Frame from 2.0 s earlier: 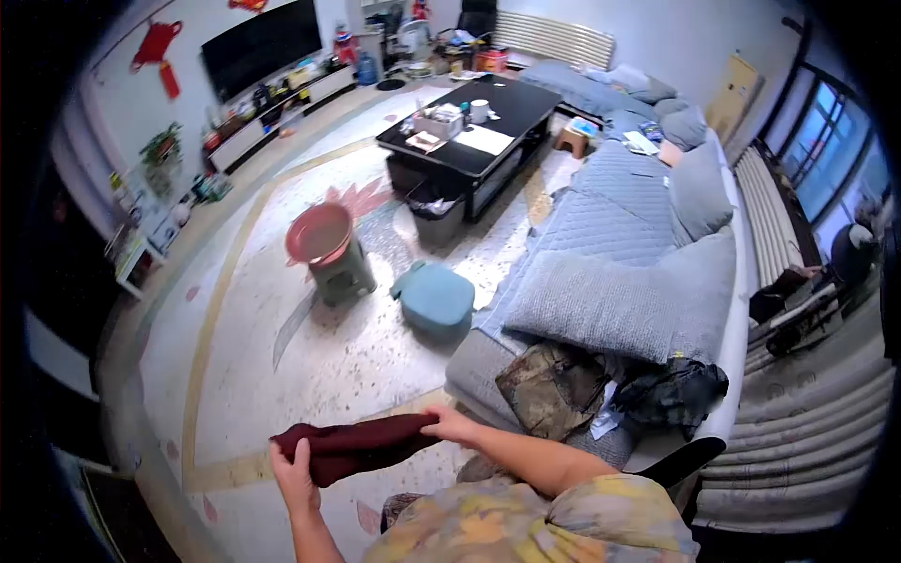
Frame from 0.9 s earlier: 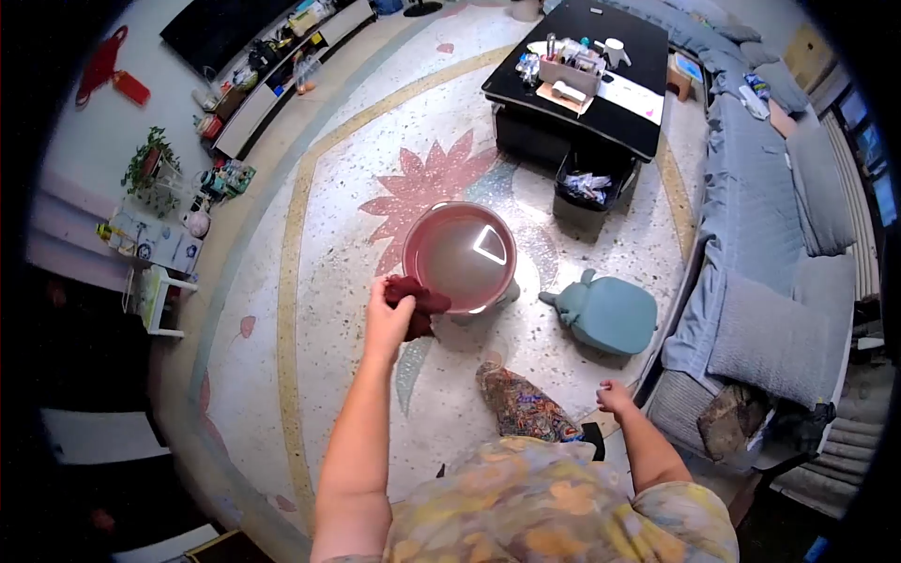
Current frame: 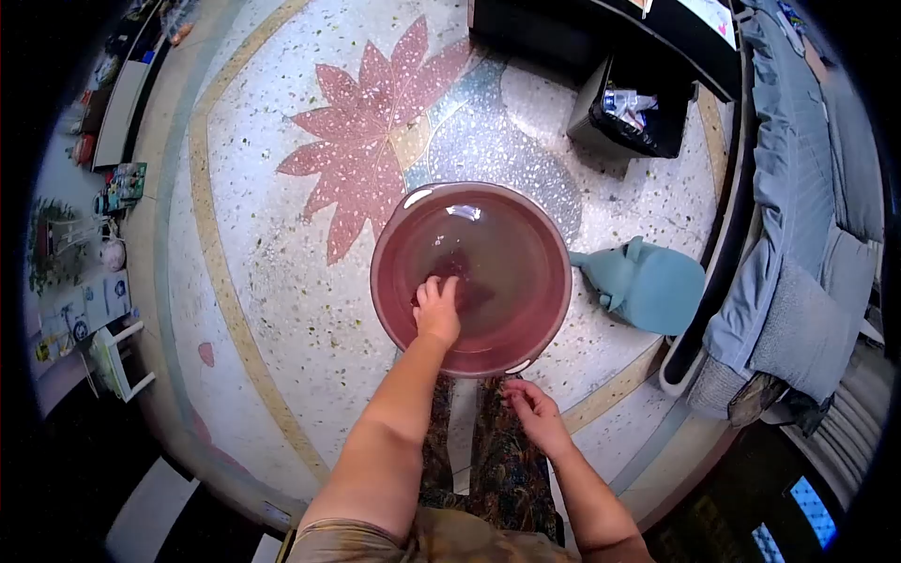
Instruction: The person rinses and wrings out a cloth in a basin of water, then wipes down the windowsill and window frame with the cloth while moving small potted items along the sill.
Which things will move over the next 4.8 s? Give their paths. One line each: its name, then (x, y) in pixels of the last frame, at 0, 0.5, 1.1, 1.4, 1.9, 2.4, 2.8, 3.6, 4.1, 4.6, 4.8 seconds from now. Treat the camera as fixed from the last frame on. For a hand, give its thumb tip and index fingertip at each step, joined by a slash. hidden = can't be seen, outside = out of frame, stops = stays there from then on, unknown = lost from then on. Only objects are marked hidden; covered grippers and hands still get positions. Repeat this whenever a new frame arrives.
dark red cloth: (452, 283) (451, 284) (462, 302) (466, 296) (451, 307) (449, 312) (475, 296) (468, 284) (455, 314) (455, 302) (477, 294)
left hand: (447, 315)/(452, 280) (455, 298)/(461, 285) (419, 276)/(425, 262) (432, 280)/(426, 259) (432, 266)/(454, 274) (454, 267)/(462, 278) (456, 267)/(462, 276) (444, 271)/(439, 261) (458, 269)/(479, 293) (459, 283)/(472, 279) (453, 266)/(460, 275)
right hand: (513, 395)/(507, 384) (490, 337)/(496, 301) (504, 305)/(504, 296) (501, 299)/(510, 278) (450, 346)/(454, 330) (438, 308)/(459, 303) (495, 271)/(506, 280) (491, 297)/(489, 281) (430, 326)/(446, 310) (473, 277)/(470, 275) (518, 263)/(500, 272)

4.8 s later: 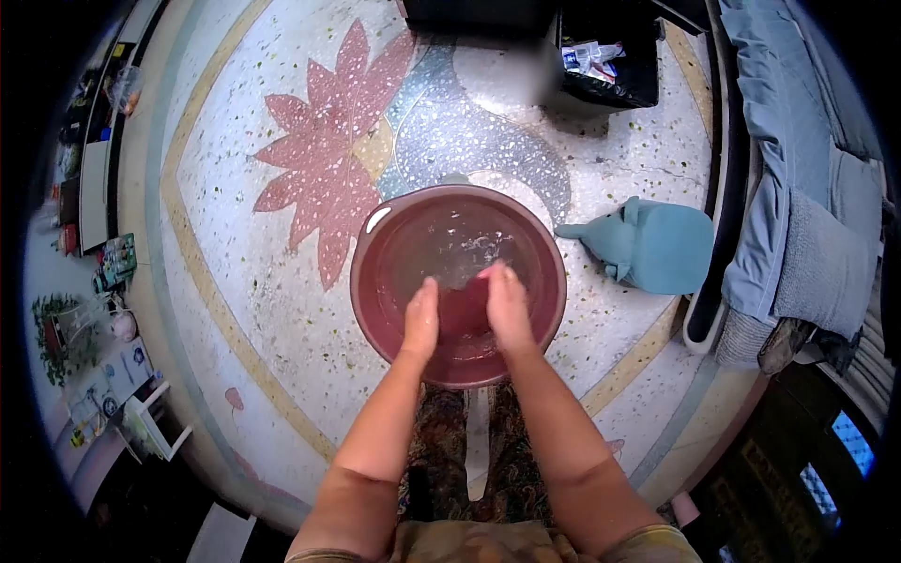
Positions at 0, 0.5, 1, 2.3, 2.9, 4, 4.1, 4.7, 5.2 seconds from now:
dark red cloth: (463, 305) (458, 294) (450, 322) (454, 299) (455, 302) (432, 315) (438, 315) (437, 331) (466, 293)
left hand: (432, 281)/(444, 286) (428, 302)/(424, 276) (438, 285)/(466, 298) (404, 312)/(401, 294) (386, 328)/(385, 306) (405, 281)/(441, 281) (417, 281)/(454, 291) (443, 287)/(453, 292) (416, 281)/(417, 276)
right hand: (498, 265)/(482, 277) (488, 302)/(481, 272) (420, 372)/(431, 362) (507, 313)/(517, 300) (516, 333)/(517, 313) (450, 357)/(435, 342) (429, 369)/(428, 351) (418, 334)/(434, 319) (509, 257)/(508, 265)

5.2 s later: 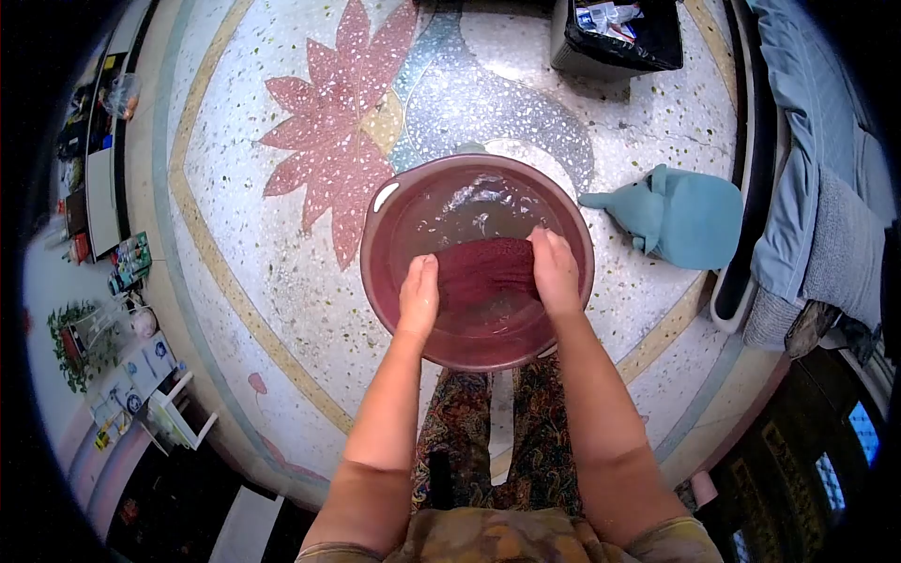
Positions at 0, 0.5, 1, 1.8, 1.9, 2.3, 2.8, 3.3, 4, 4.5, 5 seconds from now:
dark red cloth: (486, 272) (470, 268) (464, 303) (483, 296) (487, 272) (478, 269) (485, 276) (462, 282) (487, 303) (478, 300) (473, 329)
left hand: (431, 260)/(432, 255) (439, 260)/(441, 246) (447, 267)/(475, 280) (451, 263)/(464, 269) (432, 264)/(441, 266) (432, 287)/(435, 249) (450, 319)/(455, 308) (429, 296)/(434, 260) (476, 300)/(471, 279) (474, 292)/(499, 297) (472, 324)/(493, 329)
right hand: (531, 232)/(530, 240) (503, 284)/(494, 259) (428, 357)/(441, 340) (503, 252)/(503, 266) (533, 237)/(533, 247) (514, 289)/(503, 258) (505, 329)/(502, 262) (489, 315)/(485, 292) (497, 291)/(508, 273) (497, 344)/(497, 313) (533, 356)/(534, 325)

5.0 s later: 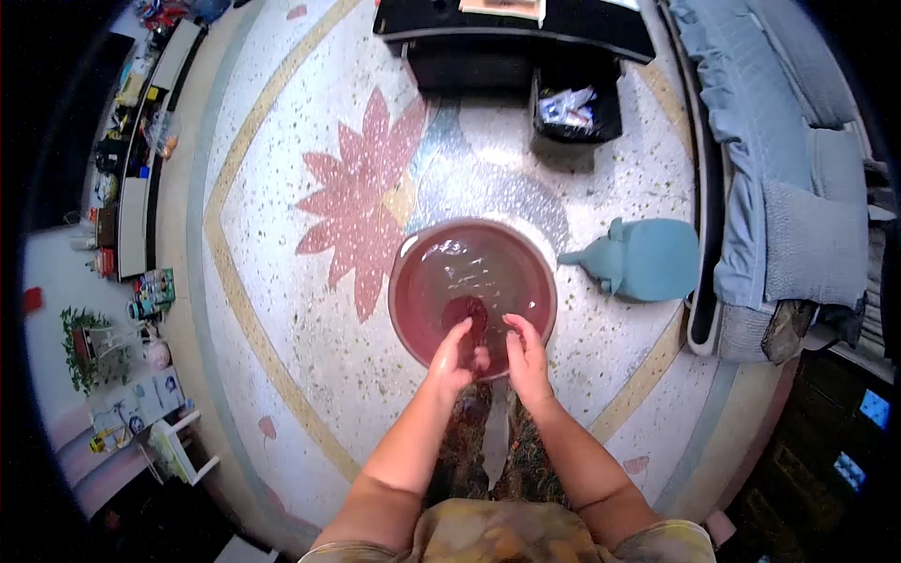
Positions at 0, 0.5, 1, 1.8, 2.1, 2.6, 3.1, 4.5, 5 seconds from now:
dark red cloth: (467, 324) (482, 344) (468, 336) (460, 371) (462, 378) (456, 368) (463, 352) (481, 356) (576, 474)
left hand: (466, 319)/(481, 326) (463, 337)/(503, 363) (491, 361)/(473, 345) (448, 368)/(473, 397) (436, 363)/(479, 401) (484, 393)/(471, 397) (489, 366)/(463, 349) (482, 396)/(465, 354) (553, 484)/(557, 450)
right hand: (507, 335)/(507, 316) (502, 301)/(481, 286) (455, 318)/(461, 302) (473, 319)/(459, 301) (465, 323)/(438, 295) (450, 321)/(435, 318) (459, 308)/(461, 306) (465, 351)/(474, 339) (604, 472)/(595, 443)

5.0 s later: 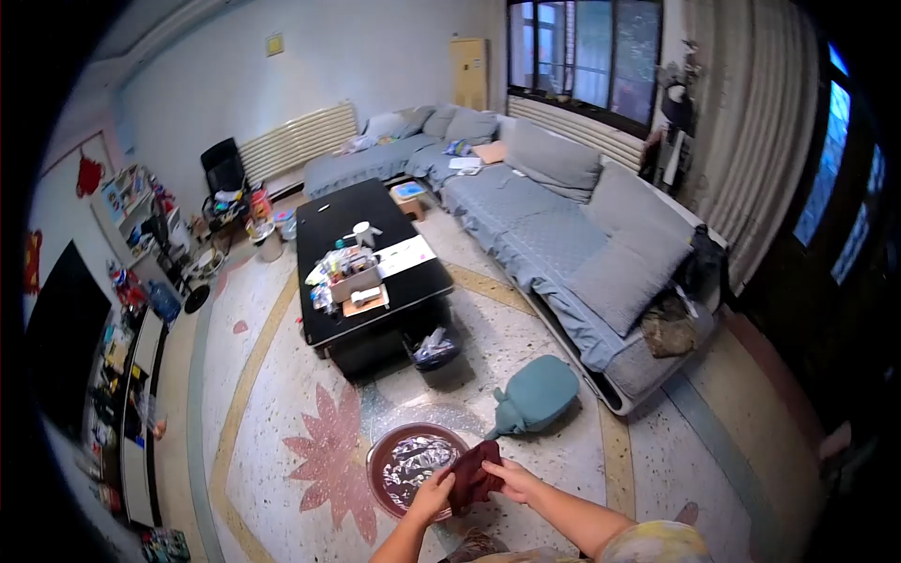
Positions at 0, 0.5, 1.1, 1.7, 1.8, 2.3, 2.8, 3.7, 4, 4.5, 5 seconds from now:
dark red cloth: (474, 474) (641, 516) (717, 465) (793, 377) (800, 368) (808, 317) (789, 276) (758, 214) (729, 204) (702, 181) (689, 157)
left hand: (453, 474)/(453, 466) (632, 492)/(626, 498) (714, 445)/(718, 445) (796, 364)/(791, 361) (801, 356)/(796, 357) (804, 295)/(803, 301) (783, 251)/(781, 256) (757, 211)/(756, 211) (737, 198)/(732, 199) (704, 171)/(700, 173) (686, 154)/(684, 155)
right hand: (484, 462)/(479, 459) (666, 527)/(659, 517) (724, 472)/(712, 477) (808, 399)/(799, 399) (817, 388)/(809, 387) (820, 329)/(813, 332) (801, 287)/(795, 293) (761, 209)/(752, 211) (727, 201)/(724, 207) (702, 182)/(697, 187) (686, 155)/(688, 159)

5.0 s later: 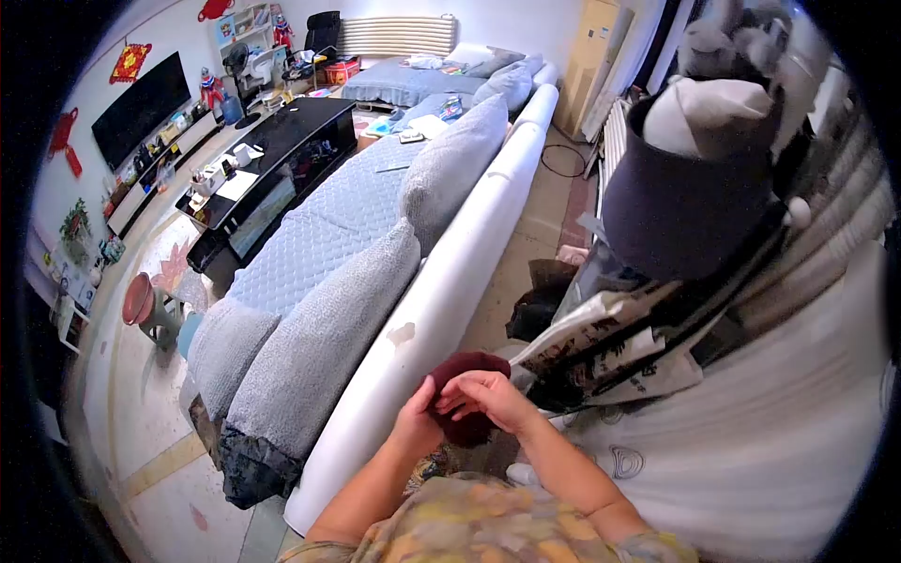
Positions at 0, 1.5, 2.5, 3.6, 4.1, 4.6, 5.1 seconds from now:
dark red cloth: (467, 391) (473, 154) (562, 98) (599, 89) (613, 87) (626, 89) (630, 80)
left hand: (430, 371)/(463, 369) (455, 138)/(463, 152) (551, 87)/(556, 94) (609, 89)/(605, 90) (614, 70)/(620, 74) (623, 70)/(626, 74) (633, 67)/(637, 66)
right hand: (463, 377)/(449, 390) (594, 259)/(591, 262) (605, 153)/(601, 157) (601, 95)/(594, 94) (618, 88)/(614, 87) (629, 88)/(626, 87) (630, 79)/(631, 80)

